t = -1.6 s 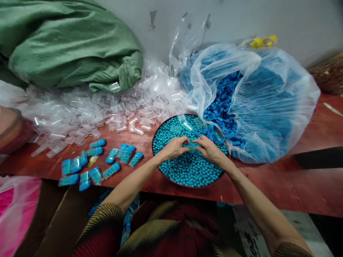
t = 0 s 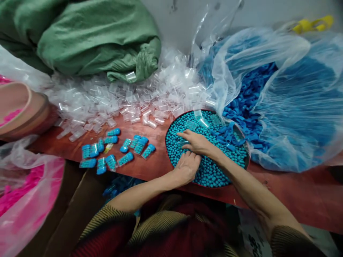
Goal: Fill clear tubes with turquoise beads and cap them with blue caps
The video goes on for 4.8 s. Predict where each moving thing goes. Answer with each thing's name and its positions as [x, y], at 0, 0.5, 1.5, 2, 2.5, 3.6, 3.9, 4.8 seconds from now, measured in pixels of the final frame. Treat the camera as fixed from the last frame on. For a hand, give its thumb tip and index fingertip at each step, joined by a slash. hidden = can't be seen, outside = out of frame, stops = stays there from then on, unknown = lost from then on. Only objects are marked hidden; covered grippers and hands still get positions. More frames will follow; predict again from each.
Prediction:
left hand: [197, 167]/[198, 161] [202, 158]/[200, 147] [193, 157]/[195, 148] [197, 154]/[195, 139] [193, 158]/[196, 144] unknown
right hand: [186, 145]/[179, 137] [201, 146]/[200, 142] [192, 130]/[191, 128] [196, 139]/[193, 136] [203, 125]/[201, 121] [202, 137]/[199, 127] [202, 135]/[196, 127] [213, 150]/[212, 144]

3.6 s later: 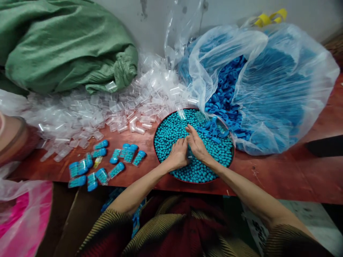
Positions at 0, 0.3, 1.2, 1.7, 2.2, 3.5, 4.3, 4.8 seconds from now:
handful of blue caps: hidden hidden hidden hidden hidden hidden [220, 100] [212, 100]
right hand: [186, 136]/[184, 127] [186, 135]/[180, 127] [200, 146]/[199, 140] [203, 128]/[199, 131] [200, 119]/[192, 120] [181, 132]/[178, 128] [203, 130]/[202, 124] [209, 104]/[211, 98]

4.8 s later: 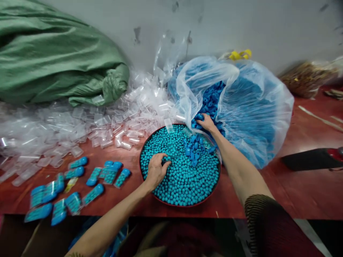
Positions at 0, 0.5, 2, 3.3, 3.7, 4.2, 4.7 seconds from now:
clear plastic tube: [166, 160] [169, 164] [170, 168] [173, 175] [168, 185] [173, 180] [175, 184]
blue cap: hidden hidden [172, 165] [174, 170] [173, 182] [173, 173] [176, 176]
handful of blue caps: [199, 118] [199, 139] [197, 147] stops
left hand: [168, 162]/[167, 158] [173, 164]/[171, 160] [173, 170]/[173, 162] [176, 173]/[176, 165] [174, 182]/[176, 172] [177, 179]/[177, 165] [179, 178]/[180, 170]
right hand: [197, 121]/[198, 116] [198, 144]/[193, 137] [178, 167]/[176, 167] [180, 172]/[176, 171] [180, 177]/[177, 166] [167, 190]/[174, 164] [168, 187]/[178, 167]

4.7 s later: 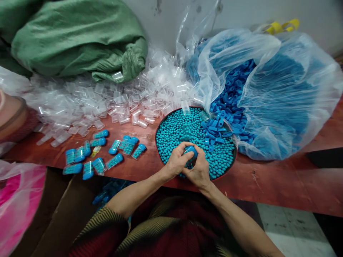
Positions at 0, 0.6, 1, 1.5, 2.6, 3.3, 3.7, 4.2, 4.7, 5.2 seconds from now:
clear plastic tube: [190, 158] [155, 151] [136, 146] stops
blue cap: [191, 151] [158, 146] [140, 142] stops
clear plastic tube: hidden hidden [185, 138] [185, 140] [185, 146] [189, 147] [189, 149] [188, 152] [188, 152] [187, 155]
blue cap: hidden hidden [213, 142] [194, 143] [190, 144] [193, 144] [194, 146] [191, 148] [192, 148] [188, 151]
left hand: [194, 153]/[195, 147] [159, 140]/[160, 134] [187, 140]/[187, 135] [188, 140]/[186, 138] [190, 147]/[190, 141] [193, 151]/[193, 141] [195, 150]/[194, 142] [193, 153]/[195, 143] [192, 154]/[192, 143] [191, 152]/[191, 145]
right hand: [181, 161]/[193, 144] [206, 136]/[202, 134] [216, 146]/[212, 143] [205, 150]/[194, 148] [192, 148]/[187, 140] [198, 148]/[194, 141] [200, 152]/[193, 145] [199, 155]/[191, 152] [195, 152]/[191, 145] [194, 156]/[188, 147]

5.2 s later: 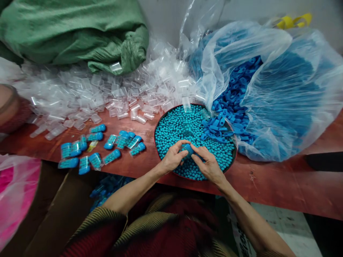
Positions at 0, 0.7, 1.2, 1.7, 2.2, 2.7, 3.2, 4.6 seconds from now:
clear plastic tube: [186, 153] [187, 152] [187, 155] [173, 157] [138, 152] stops
blue cap: [187, 148] [187, 145] [189, 148] [171, 150] [143, 149] stops
clear plastic tube: hidden hidden hidden hidden hidden [186, 133] [186, 131] [186, 144]
blue cap: hidden hidden hidden hidden hidden [191, 143] [192, 131] [189, 141]
left hand: [190, 151]/[191, 143] [193, 153]/[192, 139] [193, 155]/[191, 143] [175, 152]/[175, 147] [169, 135]/[171, 131] [189, 136]/[188, 133] [185, 134]/[185, 132] [190, 145]/[191, 136]
right hand: [193, 154]/[188, 145] [177, 161]/[187, 138] [179, 160]/[189, 140] [172, 165]/[173, 145] [204, 136]/[203, 137] [197, 148]/[194, 146] [195, 136]/[189, 128] [193, 144]/[190, 144]

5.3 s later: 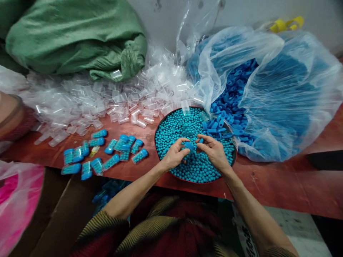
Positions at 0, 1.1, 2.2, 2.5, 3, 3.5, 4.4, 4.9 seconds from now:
clear plastic tube: [188, 151] [133, 143] [130, 144] stops
blue cap: [189, 146] [137, 140] [131, 138] stops
clear plastic tube: hidden [187, 132] [187, 133] [188, 134] [184, 136] [185, 142] [189, 142] [187, 145]
blue cap: hidden hidden [206, 147] [196, 144] [190, 137] [192, 143] [196, 136] [189, 141]
left hand: [192, 151]/[190, 141] [140, 142]/[139, 135] [190, 136]/[189, 131] [190, 136]/[190, 132] [187, 136]/[185, 136] [188, 141]/[186, 139] [192, 145]/[192, 138] [192, 145]/[192, 138]
right hand: [197, 144]/[194, 136] [209, 146]/[205, 144] [210, 145]/[210, 140] [201, 145]/[203, 143] [190, 138]/[191, 135] [195, 145]/[189, 139] [197, 142]/[196, 136] [197, 147]/[190, 140]

